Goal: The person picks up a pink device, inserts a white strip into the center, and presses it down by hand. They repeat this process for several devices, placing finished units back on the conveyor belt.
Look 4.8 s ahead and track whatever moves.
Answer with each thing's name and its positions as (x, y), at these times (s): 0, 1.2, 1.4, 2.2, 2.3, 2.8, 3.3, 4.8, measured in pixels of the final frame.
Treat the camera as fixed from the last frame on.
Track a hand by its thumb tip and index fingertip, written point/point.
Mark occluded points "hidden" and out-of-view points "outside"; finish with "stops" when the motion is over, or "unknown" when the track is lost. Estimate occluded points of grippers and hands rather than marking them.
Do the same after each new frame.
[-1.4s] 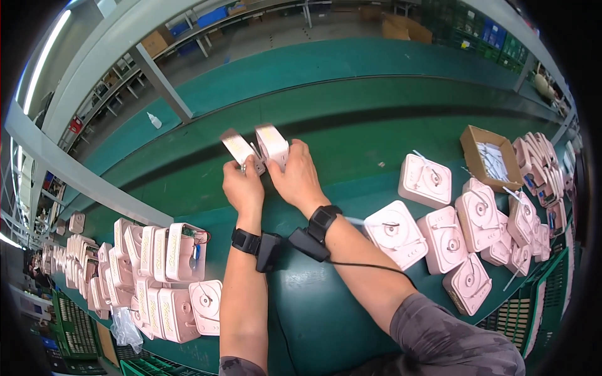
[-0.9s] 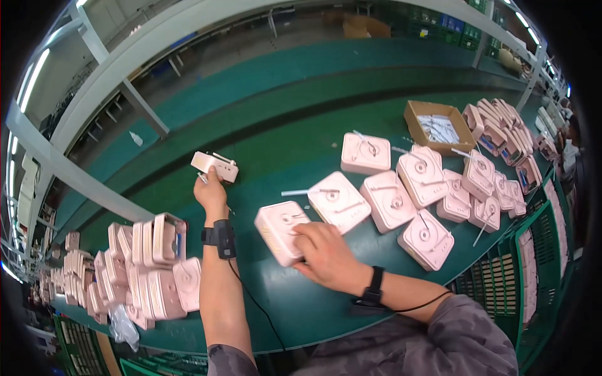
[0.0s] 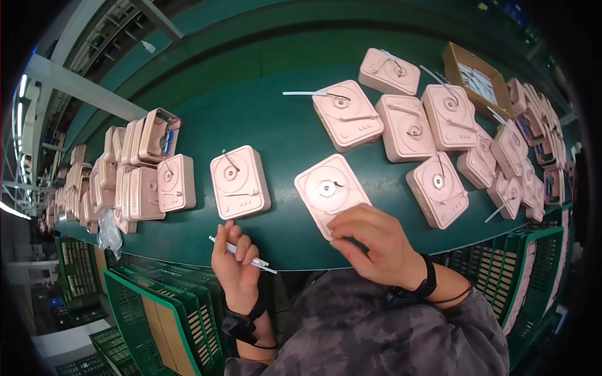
bunch of white strips: (245, 256) (278, 234) (270, 230) (293, 218) (293, 219) (300, 218) hidden (234, 228)
white strip: hidden (315, 220) (346, 204) (317, 196) (317, 196) (323, 194) (326, 195) (289, 202)
left hand: (213, 226)/(224, 224) (303, 216)/(303, 207) (296, 209)/(296, 202) (319, 206)/(316, 201) stops
right hand: (339, 245)/(340, 236) (335, 243)/(341, 238) (349, 218)/(356, 209) (333, 203)/(331, 196) (333, 203)/(331, 196) (337, 198)/(334, 191) (339, 203)/(333, 195) (323, 225)/(327, 189)

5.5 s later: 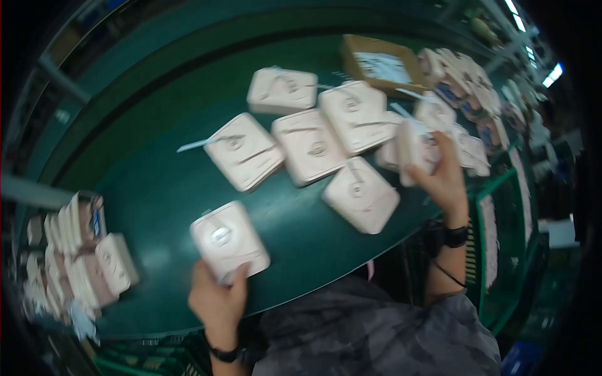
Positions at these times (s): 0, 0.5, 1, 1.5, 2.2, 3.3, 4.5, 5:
pink turntable-shaped device: (229, 242) (248, 245) stops
bunch of white strips: (216, 291) (246, 284) (218, 301) (204, 265) (220, 262) (225, 258) (236, 262) (238, 256)
white strip: hidden hidden (242, 256) (218, 238) (234, 238) (239, 241) stops
left hand: (240, 267)/(209, 261) (265, 277)/(255, 266) (240, 270)/(222, 261) (225, 245)/(218, 237) (236, 242)/(232, 237) (240, 248)/(239, 241) (237, 257)/(241, 243) (238, 250)/(240, 239)
right hand: (409, 170)/(425, 133) (268, 269)/(254, 253) (259, 238)/(261, 235) (244, 224)/(245, 214) (248, 236)/(247, 232) (249, 236)/(247, 232) (251, 240)/(248, 238) (252, 239)/(246, 233)

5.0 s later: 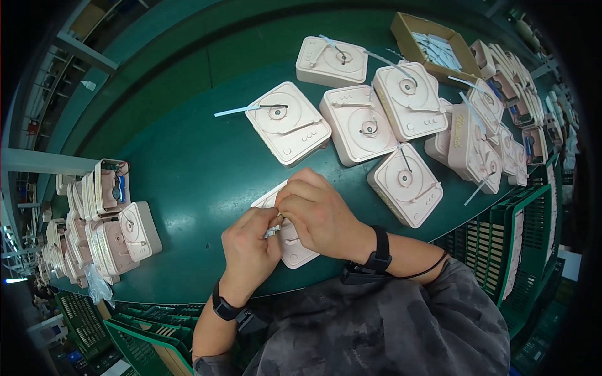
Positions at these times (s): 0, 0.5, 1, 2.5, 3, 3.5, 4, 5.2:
pink turntable-shaped device: (288, 225) (287, 219) (346, 107) (353, 114) stops
pink turntable-shaped device: (139, 229) (138, 223) (230, 222) (301, 222) stops
bunch of white strips: (272, 231) (259, 249) (247, 266) (261, 256) (260, 231) (264, 235) (272, 233) (284, 248)
white strip: (279, 215) (242, 228) (304, 61) (306, 68) stops
white strip: hidden hidden hidden (295, 232) (285, 206) (292, 214) (296, 213) (297, 218)
left hand: (273, 225)/(277, 214) (150, 231)/(127, 237) (258, 245)/(224, 232) (289, 240)/(286, 231) (283, 213)/(281, 210) (288, 219)/(288, 212) (289, 222)/(291, 214) (281, 237)/(294, 215)
right hand: (290, 216)/(285, 209) (296, 264)/(287, 203) (341, 142)/(369, 87) (307, 229)/(307, 221) (303, 214)/(301, 203) (307, 214)/(306, 207) (307, 214)/(305, 207) (306, 218)/(306, 214)

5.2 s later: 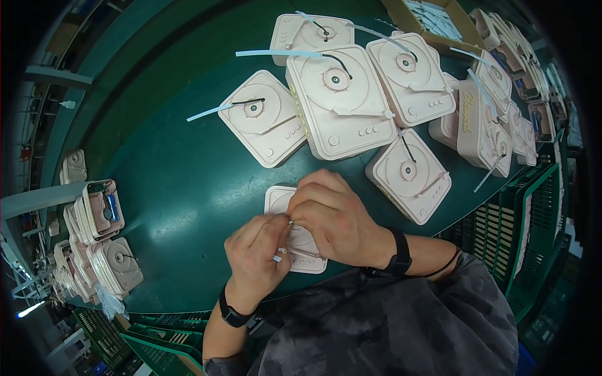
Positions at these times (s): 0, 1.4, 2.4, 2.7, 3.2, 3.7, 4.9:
pink turntable-shaped device: (294, 230) (470, 175) stops
pink turntable-shaped device: (121, 265) (121, 265) (142, 275) (218, 239) (259, 241) stops
bunch of white strips: (279, 255) (242, 249) (209, 273) (202, 279) (248, 289) (269, 287) (232, 272)
left hand: (277, 242)/(286, 220) (251, 234)/(250, 234) (150, 280)/(141, 289) (211, 260)/(201, 258) (269, 283)/(252, 253) (303, 288)/(278, 246) (263, 249)/(261, 242)
right hand: (299, 222)/(299, 219) (462, 190)/(493, 165) (293, 263)/(285, 254) (283, 241)/(273, 219) (276, 276)/(261, 259) (277, 282)/(274, 279) (273, 245)/(278, 236)

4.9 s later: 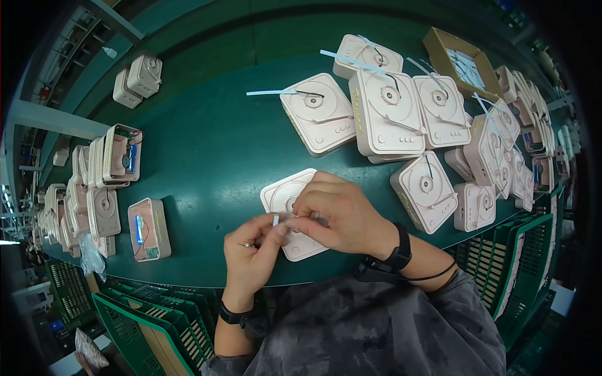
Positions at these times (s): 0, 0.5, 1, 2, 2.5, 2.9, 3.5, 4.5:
pink turntable-shaped device: (127, 88) (127, 88) (127, 88) (127, 88) (127, 88) (127, 88) (127, 88) (224, 35)
pink turntable-shaped device: (144, 75) (144, 75) (144, 75) (144, 75) (144, 75) (144, 75) (144, 75) (227, 31)
bunch of white strips: (248, 245) (256, 237) hidden hidden (266, 240) (272, 248) (277, 245) (215, 260)
white strip: (276, 221) (282, 213) (303, 206) (292, 214) (286, 219) hidden hidden hidden
left hand: (285, 228)/(284, 222) (289, 220)/(288, 213) (300, 218)/(297, 209) (286, 223)/(284, 215) (283, 226)/(283, 218) (280, 226)/(282, 219) (285, 221)/(285, 212) (226, 245)/(229, 238)
right hand: (299, 224)/(308, 215) (302, 218)/(299, 211) (313, 206)/(311, 203) (310, 208)/(302, 203) (303, 217)/(292, 210) (304, 222)/(291, 212) (303, 218)/(296, 211) (217, 34)/(240, 19)

